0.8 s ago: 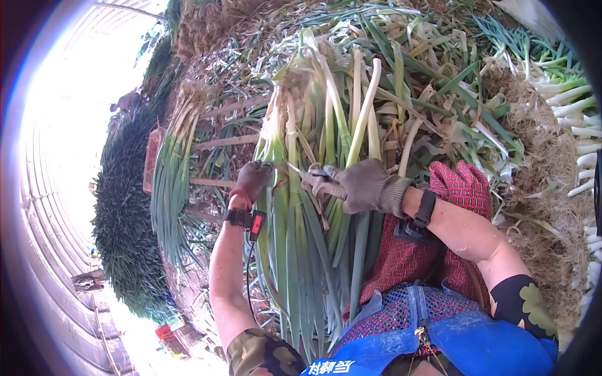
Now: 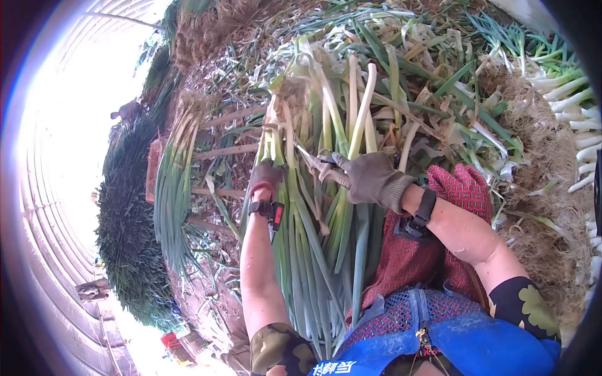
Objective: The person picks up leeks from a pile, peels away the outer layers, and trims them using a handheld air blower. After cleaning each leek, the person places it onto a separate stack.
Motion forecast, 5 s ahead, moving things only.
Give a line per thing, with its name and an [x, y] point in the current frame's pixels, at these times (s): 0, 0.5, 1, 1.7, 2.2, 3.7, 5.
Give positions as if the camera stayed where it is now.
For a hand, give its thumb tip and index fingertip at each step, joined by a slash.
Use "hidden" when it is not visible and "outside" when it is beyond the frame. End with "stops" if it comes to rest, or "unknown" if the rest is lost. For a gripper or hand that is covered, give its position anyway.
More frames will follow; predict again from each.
small bunch of leeks: [293, 193] [289, 196] [282, 226] [309, 271] [320, 270] [287, 218] [321, 232]
handheld air blower gun: [325, 163] [327, 167] [322, 182] [326, 248] [321, 232] [370, 192] [455, 169]
left hand: [283, 167]/[272, 168] [306, 181]/[282, 178] [290, 212]/[285, 205] [315, 272]/[317, 267] [325, 277]/[329, 272] [295, 227]/[290, 209] [326, 248]/[334, 224]
right hand: [337, 183]/[341, 159] [349, 189]/[344, 159] [355, 216]/[347, 180] [356, 268]/[344, 230] [351, 259]/[342, 227] [373, 240]/[366, 181] [455, 205]/[474, 164]

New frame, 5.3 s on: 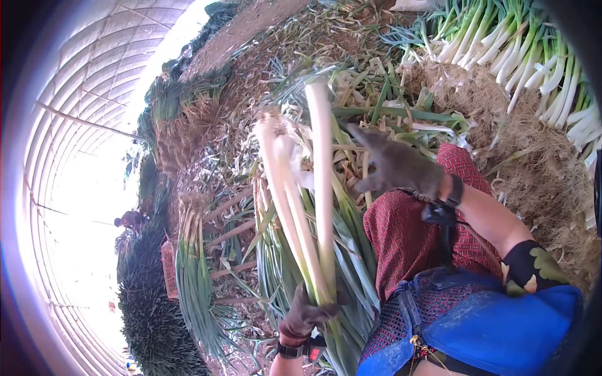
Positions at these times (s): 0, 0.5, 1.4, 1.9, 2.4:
small bunch of leeks: [322, 290] [337, 300] [338, 290] [367, 246] [385, 49]
left hand: [338, 306]/[335, 279] [353, 319]/[349, 299] [346, 306]/[351, 280] [368, 278]/[369, 260] [319, 295]/[296, 277]
right hand: [358, 182]/[354, 125] [362, 71]/[371, 60] [411, 124]/[403, 109] [361, 248]/[363, 245] [391, 66]/[392, 44]

